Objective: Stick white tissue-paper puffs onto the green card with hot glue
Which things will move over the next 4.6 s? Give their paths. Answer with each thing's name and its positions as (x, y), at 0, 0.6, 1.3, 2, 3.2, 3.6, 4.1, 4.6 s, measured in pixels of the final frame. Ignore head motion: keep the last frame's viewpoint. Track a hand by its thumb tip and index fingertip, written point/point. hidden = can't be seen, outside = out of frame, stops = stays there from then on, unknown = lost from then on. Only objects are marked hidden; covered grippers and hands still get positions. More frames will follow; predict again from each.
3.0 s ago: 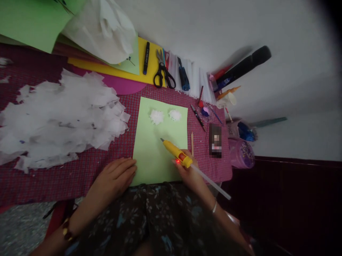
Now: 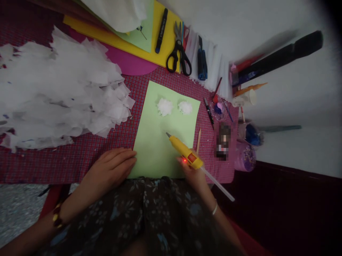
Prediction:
left hand: (131, 165)/(137, 161) (134, 170)/(134, 168) (133, 167)/(134, 165) stops

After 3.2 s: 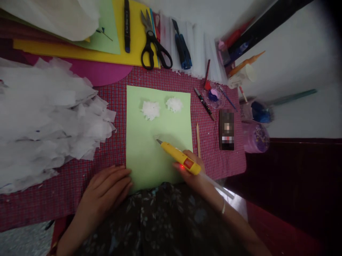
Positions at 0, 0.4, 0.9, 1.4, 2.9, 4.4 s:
left hand: (128, 182)/(131, 180) (129, 183)/(131, 181) (129, 183)/(131, 181) (129, 184)/(131, 181) (129, 183)/(131, 181) (128, 203)/(131, 182)

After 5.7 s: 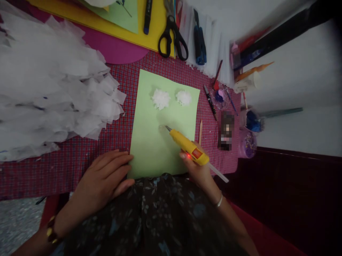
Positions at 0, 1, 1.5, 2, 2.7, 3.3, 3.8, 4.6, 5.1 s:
yellow hot glue gun: (189, 147) (188, 151) (188, 150) (189, 147) (186, 159) (186, 154) (187, 149) stops
left hand: (132, 177)/(130, 172) (131, 176)/(132, 168) (132, 175)/(132, 168) (130, 174)/(133, 168) (127, 169)/(132, 166) stops
right hand: (179, 152)/(183, 154) (180, 155)/(184, 157) (179, 155)/(183, 156) (180, 152)/(185, 156) (184, 165)/(192, 167) (178, 159)/(179, 157) (178, 154)/(185, 159) (179, 154)/(184, 160) (178, 153)/(183, 158)

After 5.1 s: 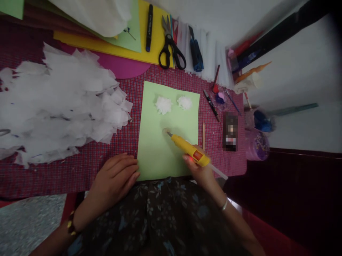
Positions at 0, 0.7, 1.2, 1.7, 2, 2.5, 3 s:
left hand: (136, 171)/(139, 169) (135, 171)/(139, 169) (132, 187)/(138, 171) (131, 183)/(138, 170) (130, 181)/(138, 170) (133, 177)/(139, 170) (129, 174)/(136, 169)
right hand: (182, 154)/(188, 159) (183, 155)/(187, 158) (183, 154)/(187, 157) (182, 155)/(188, 159) (181, 155)/(188, 158) (185, 157)/(194, 161) (188, 160)/(175, 159)

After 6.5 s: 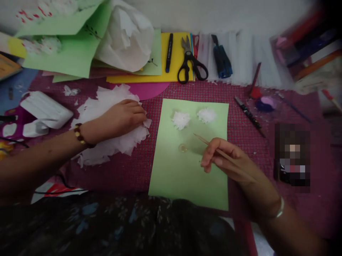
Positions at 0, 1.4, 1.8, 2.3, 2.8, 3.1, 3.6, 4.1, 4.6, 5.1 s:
pointed wooden stick: (222, 154) (225, 137) (223, 140) (218, 143) (225, 139) (220, 140) (216, 140) (215, 140) (222, 137) (222, 137)
left hand: (144, 120)/(146, 122) (179, 143)/(178, 142) (180, 147)/(178, 148) (181, 146)/(177, 147) (180, 140)/(178, 144) (180, 140)/(178, 144) (180, 139)/(178, 142) (177, 136)/(178, 140) (139, 129)/(136, 132) (125, 115)/(124, 121)
right hand: (211, 158)/(211, 157) (212, 133)/(206, 134) (206, 139)/(200, 141) (199, 143)/(194, 147) (212, 136)/(206, 140) (203, 138)/(197, 142) (199, 140)/(193, 143) (200, 139)/(194, 142) (205, 136)/(199, 139) (207, 135)/(202, 137)

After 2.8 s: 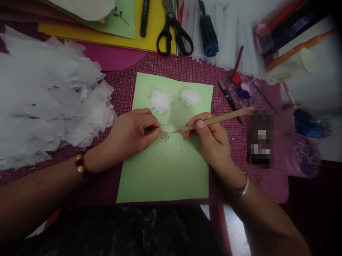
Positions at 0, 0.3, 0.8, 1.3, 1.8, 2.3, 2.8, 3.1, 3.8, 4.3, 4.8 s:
pointed wooden stick: (213, 120) (207, 122) (202, 123) (200, 123) (209, 119) (208, 118) (210, 119) (218, 137) (191, 139) (211, 135) (209, 129)
small white tissue piece: (165, 129) (164, 128) (163, 128) (159, 125) (160, 125) (160, 125) (160, 125) (160, 125) hidden hidden hidden
small white tissue piece: hidden hidden hidden hidden hidden hidden (59, 95) (123, 118) (156, 137) (176, 130) (179, 126)
left hand: (159, 127)/(157, 132) (159, 127)/(156, 132) (158, 126)/(157, 129) (155, 122)/(156, 127) (96, 110)/(94, 115) (66, 85)/(70, 97) (59, 94)/(55, 99) (122, 119)/(110, 120) (111, 126)/(108, 105) (173, 127)/(163, 127) (157, 127)/(152, 132)
right hand: (196, 118)/(189, 125) (186, 122)/(179, 127) (181, 124)/(174, 129) (182, 124)/(175, 128) (188, 119)/(182, 123) (191, 118)/(184, 121) (190, 119)/(184, 122) (189, 123)/(187, 125) (157, 134)/(174, 132) (184, 129)/(194, 129) (186, 126)/(195, 126)

